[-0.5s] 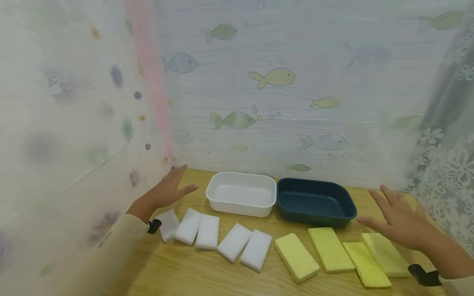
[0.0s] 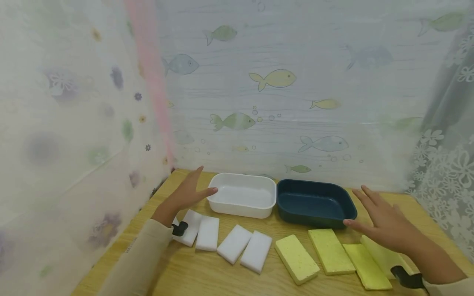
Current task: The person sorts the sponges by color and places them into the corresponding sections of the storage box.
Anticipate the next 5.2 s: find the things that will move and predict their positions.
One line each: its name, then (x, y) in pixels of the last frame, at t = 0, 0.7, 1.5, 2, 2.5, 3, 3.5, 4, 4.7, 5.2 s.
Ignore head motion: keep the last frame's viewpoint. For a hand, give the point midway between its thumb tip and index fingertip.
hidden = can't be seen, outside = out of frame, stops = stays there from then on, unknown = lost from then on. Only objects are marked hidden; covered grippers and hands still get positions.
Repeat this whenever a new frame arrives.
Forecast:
yellow sponge: (297, 259) (297, 259) (297, 259) (297, 259) (297, 260) (297, 260) (297, 258) (292, 243) (278, 216) (271, 203)
left hand: (207, 177) (215, 181) (215, 189) stops
right hand: (348, 204) (328, 212) (306, 251) (302, 254) (300, 256) (299, 255) (300, 253) (296, 239) (283, 216) (275, 203)

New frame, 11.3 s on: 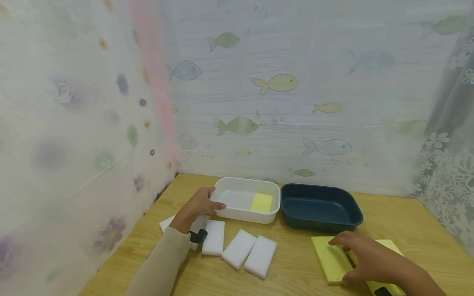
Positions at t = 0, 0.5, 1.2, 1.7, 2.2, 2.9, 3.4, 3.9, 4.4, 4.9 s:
yellow sponge: (332, 259) (327, 262) (319, 262) (320, 262) (318, 259) (307, 242) (297, 230) (285, 218) (279, 207) (272, 200)
right hand: (332, 261) (326, 260) (319, 260) (322, 261) (321, 255) (313, 240) (303, 229) (291, 218) (283, 208) (276, 201)

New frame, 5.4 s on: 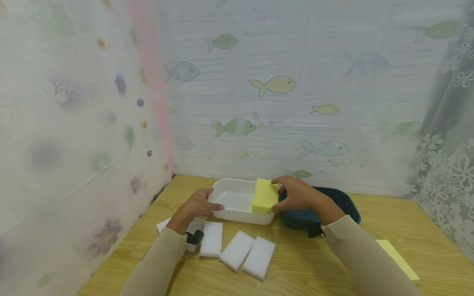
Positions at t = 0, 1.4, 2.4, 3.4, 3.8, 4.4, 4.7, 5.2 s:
right hand: (269, 196) (260, 199) (259, 201) (266, 201) (275, 208) (287, 220) (302, 228) (328, 232)

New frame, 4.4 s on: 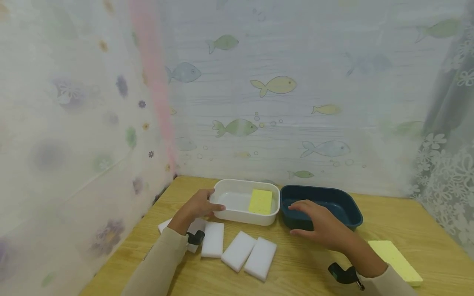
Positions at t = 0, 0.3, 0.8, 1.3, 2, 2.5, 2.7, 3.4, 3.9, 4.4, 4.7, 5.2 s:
thin bright yellow sponge: hidden (368, 274) (368, 274) (368, 274) (355, 269) (341, 266) (339, 268) (336, 267) (336, 266) (331, 266) (329, 265) (318, 249)
pale yellow sponge: (397, 261) (397, 261) (397, 261) (397, 261) (377, 262) (363, 259) (361, 259) (354, 258) stops
right hand: (288, 220) (304, 229) (330, 233) (364, 246) (360, 255) (348, 256) (345, 257) (338, 265) (337, 266) (334, 266) (332, 263) (321, 249)

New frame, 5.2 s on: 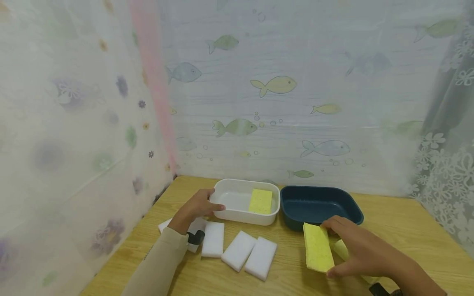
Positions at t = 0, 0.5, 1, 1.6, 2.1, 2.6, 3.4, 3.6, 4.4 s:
thin bright yellow sponge: (318, 248) (303, 228) (288, 217) (274, 203) (266, 199) (264, 197) (262, 201) stops
right hand: (321, 248) (305, 229) (291, 218) (276, 204) (269, 199) (266, 198) (264, 202) (264, 202) (274, 203)

